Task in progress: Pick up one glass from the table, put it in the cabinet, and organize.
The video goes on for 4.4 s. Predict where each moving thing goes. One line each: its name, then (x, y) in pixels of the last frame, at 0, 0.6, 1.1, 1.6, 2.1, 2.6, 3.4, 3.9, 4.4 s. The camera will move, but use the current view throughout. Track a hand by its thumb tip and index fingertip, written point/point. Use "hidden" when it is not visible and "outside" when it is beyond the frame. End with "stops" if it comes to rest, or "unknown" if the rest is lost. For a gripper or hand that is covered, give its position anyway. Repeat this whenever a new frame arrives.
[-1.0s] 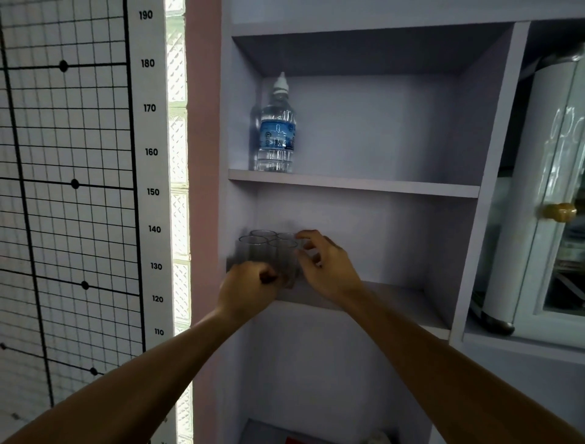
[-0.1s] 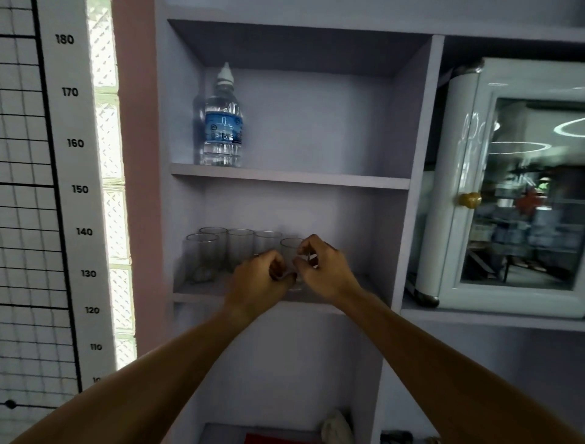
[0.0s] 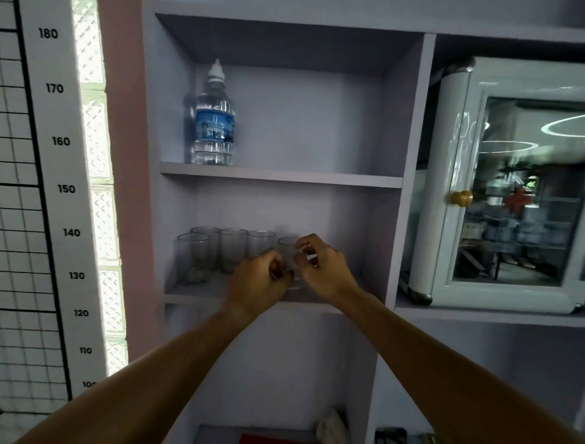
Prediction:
clear drinking glass: (193, 257) (193, 257) (193, 257) (189, 256) (241, 259) (318, 264) (317, 254) hidden hidden
left hand: (290, 272)/(282, 273) (286, 271)/(284, 265) (274, 272)/(270, 276) (191, 275)/(186, 275) (259, 273)/(235, 269) (319, 273)/(308, 271) (296, 268)/(295, 258) (262, 270)/(251, 236) (255, 274)/(244, 240)
right hand: (296, 255)/(296, 247) (296, 259)/(301, 236) (289, 252)/(289, 231) (197, 249)/(193, 240) (256, 251)/(256, 249) (323, 258)/(324, 242) (318, 265)/(323, 242) (280, 269)/(289, 233) (281, 274)/(285, 240)

